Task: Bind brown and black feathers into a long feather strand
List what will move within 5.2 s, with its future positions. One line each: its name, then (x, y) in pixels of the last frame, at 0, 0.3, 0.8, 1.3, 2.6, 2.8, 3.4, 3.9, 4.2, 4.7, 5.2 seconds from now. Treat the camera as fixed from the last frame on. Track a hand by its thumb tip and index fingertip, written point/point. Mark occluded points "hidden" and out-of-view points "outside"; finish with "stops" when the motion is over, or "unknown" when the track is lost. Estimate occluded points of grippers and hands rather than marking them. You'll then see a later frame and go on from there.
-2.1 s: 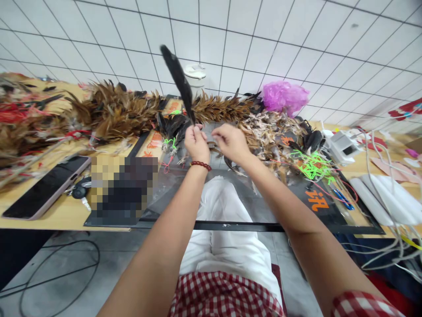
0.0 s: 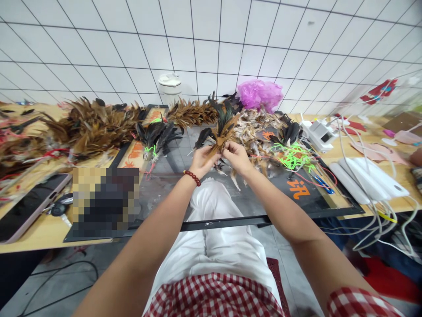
brown and black feather bunch: (224, 125) (228, 125) (222, 128) (218, 135) (209, 136) (205, 135) (198, 134) (198, 136) (200, 136) (164, 108) (158, 136)
left hand: (225, 155)/(218, 156) (223, 154)/(218, 154) (222, 154)/(219, 157) (217, 156)/(217, 158) (220, 149)/(217, 154) (217, 147)/(214, 151) (212, 143)/(209, 146) (218, 147)/(216, 149) (220, 149)/(218, 150) (168, 135)/(165, 132) (156, 150)/(151, 151)
right hand: (221, 151)/(225, 153) (219, 151)/(222, 153) (221, 147)/(224, 148) (219, 149)/(227, 156) (214, 162)/(214, 144) (214, 162)/(217, 141) (216, 158)/(220, 153) (221, 155)/(221, 158) (219, 154)/(218, 156) stops

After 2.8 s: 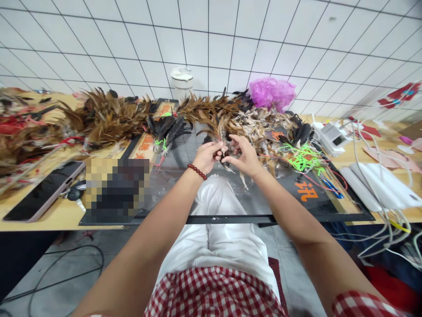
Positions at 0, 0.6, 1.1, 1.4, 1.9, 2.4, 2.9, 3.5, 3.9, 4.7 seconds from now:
brown and black feather bunch: (216, 130) (208, 129) (208, 131) (210, 132) (176, 102) (167, 130) stops
fan of black feathers: (214, 133) (214, 133) (214, 133) (214, 133) (214, 133) (214, 133) (220, 135) (218, 109) (190, 107) (193, 105)
left hand: (227, 143)/(223, 147) (222, 139)/(219, 142) (228, 144)/(225, 145) (230, 145)/(227, 146) (178, 129)/(176, 126) (165, 144)/(160, 144) (205, 149)/(202, 146) (221, 139)/(219, 138) (209, 133)/(208, 135) (215, 132)/(212, 137)
right hand: (223, 158)/(227, 137) (226, 155)/(229, 150) (230, 151)/(230, 155) (228, 150)/(227, 153) (230, 147)/(229, 151) (229, 149)/(227, 152) (227, 150)/(227, 153) (227, 150)/(225, 153) (233, 144)/(229, 146) (227, 140)/(230, 141)

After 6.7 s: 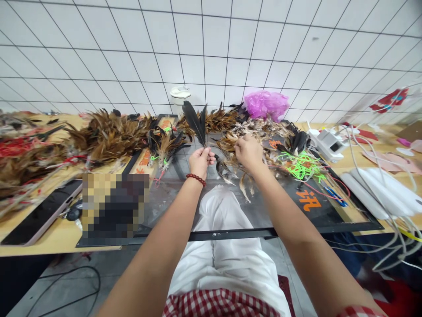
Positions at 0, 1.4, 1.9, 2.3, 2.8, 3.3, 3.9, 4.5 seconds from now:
fan of black feathers: (197, 123) (209, 122) (219, 125) (196, 124) (190, 123) (208, 124) (215, 123) (218, 125)
left hand: (209, 148)/(210, 149) (219, 151)/(218, 154) (227, 156)/(225, 158) (212, 145)/(211, 148) (209, 145)/(209, 148) (219, 152)/(219, 154) (218, 153)/(219, 157) (225, 156)/(224, 162)
right hand: (236, 146)/(236, 148) (226, 152)/(228, 143) (224, 150)/(231, 141) unknown

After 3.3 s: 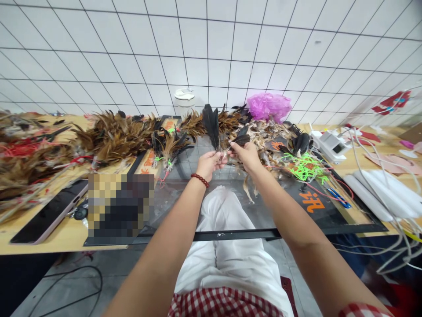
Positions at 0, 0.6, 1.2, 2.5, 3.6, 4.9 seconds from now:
fan of black feathers: (212, 125) (220, 124) (223, 127) (215, 124) (214, 125) (246, 135)
black feather bundle tied with green string: (303, 143) (303, 143) (303, 143) (304, 143) (274, 141) (274, 141)
short green string: hidden hidden hidden hidden (236, 165) (231, 184)
left hand: (223, 153)/(223, 155) (222, 154)/(223, 158) (229, 157)/(228, 162) (226, 152)/(225, 154) (226, 152)/(226, 155) (240, 164)/(238, 168)
right hand: (229, 142)/(232, 147) (225, 147)/(230, 150) (220, 152)/(226, 155) (297, 151)/(304, 154) (238, 149)/(236, 148) (233, 156)/(238, 161)

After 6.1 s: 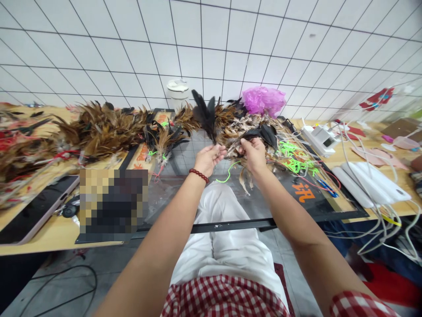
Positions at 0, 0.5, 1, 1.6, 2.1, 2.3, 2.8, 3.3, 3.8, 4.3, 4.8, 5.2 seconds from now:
fan of black feathers: (207, 114) (217, 116) (201, 113) (212, 116) (232, 122) (232, 127) (243, 131) (179, 122) (178, 121) (194, 116) (196, 115) (196, 114)
left hand: (221, 146)/(219, 148) (228, 149)/(224, 152) (220, 144)/(218, 146) (223, 147)/(221, 149) (232, 154)/(230, 156) (232, 155)/(230, 159) (234, 159)/(231, 164) (196, 138)/(197, 144) (196, 136)/(197, 142) (203, 137)/(204, 142) stops
right hand: (240, 138)/(244, 141) (233, 143)/(233, 142) (243, 141)/(245, 137) (240, 138)/(240, 140) (230, 147)/(232, 147) (231, 146)/(232, 148) (227, 148)/(230, 158) (231, 156)/(229, 157) unknown

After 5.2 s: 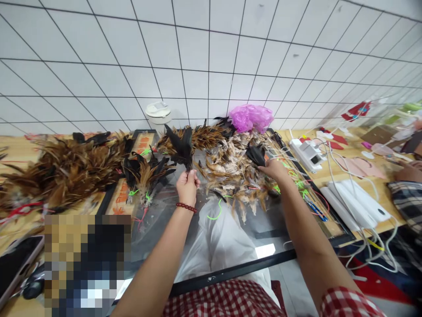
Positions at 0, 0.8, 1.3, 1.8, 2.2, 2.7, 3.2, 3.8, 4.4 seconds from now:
fan of black feathers: (182, 145) (190, 147) (169, 155) (175, 154) (178, 147) (173, 150) (188, 153) (179, 174) (179, 154)
black feather bundle tied with green string: (257, 156) (214, 167) (204, 180) (204, 180) (204, 180) (200, 174) (213, 162) (228, 166) (244, 166)
left hand: (195, 169)/(196, 173) (204, 172)/(201, 175) (187, 167)/(187, 172) (193, 168)/(192, 173) (196, 169)/(196, 174) (193, 168)/(193, 173) (192, 177)/(192, 182) (173, 198)/(171, 206) (184, 179)/(186, 185)
right hand: (260, 166)/(266, 168) (214, 179)/(214, 174) (251, 160)/(261, 149) (266, 176)/(263, 174) (250, 163)/(245, 159) (208, 186)/(216, 187) (210, 180)/(218, 182) (217, 182)/(222, 190) (209, 191)/(208, 191)

